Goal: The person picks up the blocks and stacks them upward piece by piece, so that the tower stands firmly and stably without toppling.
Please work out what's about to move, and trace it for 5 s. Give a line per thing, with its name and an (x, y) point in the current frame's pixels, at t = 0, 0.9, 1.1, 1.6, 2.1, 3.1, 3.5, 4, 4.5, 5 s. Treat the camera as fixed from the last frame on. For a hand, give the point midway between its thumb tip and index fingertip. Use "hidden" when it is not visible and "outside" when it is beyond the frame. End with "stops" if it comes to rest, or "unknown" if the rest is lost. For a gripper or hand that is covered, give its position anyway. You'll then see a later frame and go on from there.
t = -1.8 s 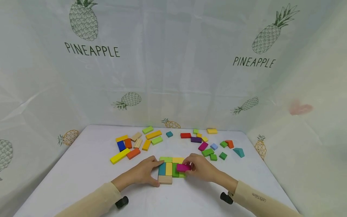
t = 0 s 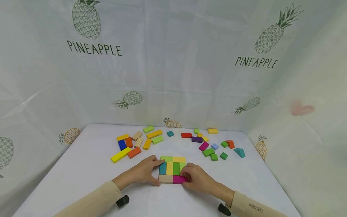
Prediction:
magenta rectangular block: (204, 146) (203, 146) (204, 146) (203, 146) (201, 146) (181, 166) stops
left hand: (164, 176) (164, 176) (164, 176) (164, 175) (164, 176) (164, 175) (164, 175) (164, 175) (164, 174) (147, 158)
right hand: (181, 184) (201, 148) (203, 148) (203, 149) (201, 148) (179, 168) stops

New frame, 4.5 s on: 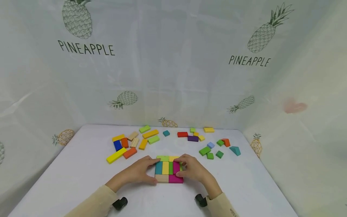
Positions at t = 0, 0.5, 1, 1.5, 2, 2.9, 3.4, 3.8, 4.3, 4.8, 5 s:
orange rectangular block: (130, 153) (130, 153) (131, 153) (134, 153) (135, 155) (155, 163) (163, 165) stops
left hand: (160, 174) (142, 158) (135, 156) (135, 157) (136, 158) (157, 166) (166, 168) (166, 169) (166, 169) (166, 169) (163, 165)

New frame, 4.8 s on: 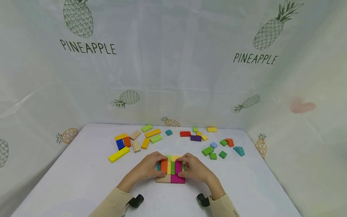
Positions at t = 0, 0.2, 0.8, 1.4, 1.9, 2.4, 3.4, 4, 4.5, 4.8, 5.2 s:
long bright yellow block: (119, 154) (119, 154) (119, 154) (120, 154) (122, 155) (151, 156) (172, 161) stops
left hand: (168, 169) (165, 165) (128, 150) (118, 158) (120, 158) (148, 159) (171, 163) stops

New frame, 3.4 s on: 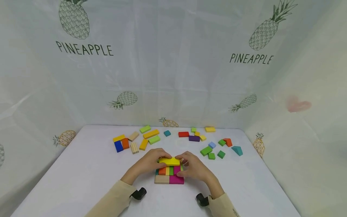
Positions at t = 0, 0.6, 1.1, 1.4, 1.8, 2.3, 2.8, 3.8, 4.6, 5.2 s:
long golden yellow block: (151, 133) (151, 133) (151, 133) (151, 133) (151, 133) (151, 133) (151, 133) (152, 133) (157, 138) (162, 157)
left hand: (170, 164) (171, 164) (171, 165) (171, 164) (171, 164) (163, 154) (149, 136) (148, 135) (153, 141) (158, 159)

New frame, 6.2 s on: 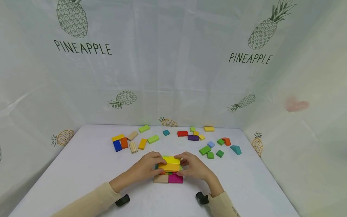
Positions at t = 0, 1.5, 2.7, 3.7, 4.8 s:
left hand: (166, 170) (164, 168) (165, 168) (156, 159) (143, 146)

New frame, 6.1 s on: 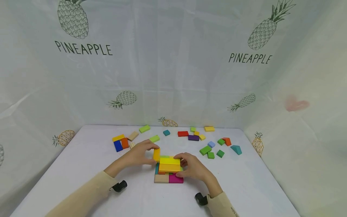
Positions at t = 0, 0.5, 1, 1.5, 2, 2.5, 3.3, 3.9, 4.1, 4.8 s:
short golden yellow block: (157, 154) (164, 162) (166, 163) stops
green rectangular block: (205, 150) (205, 150) (205, 150) (205, 150) (205, 150) (205, 150) (205, 149) (201, 150) (201, 151) (184, 157)
left hand: (158, 158) (166, 165) (168, 166) stops
right hand: (175, 169) (175, 169) (175, 169) (175, 169) (175, 169) (175, 168) (205, 151) (203, 153) (202, 153) (185, 160)

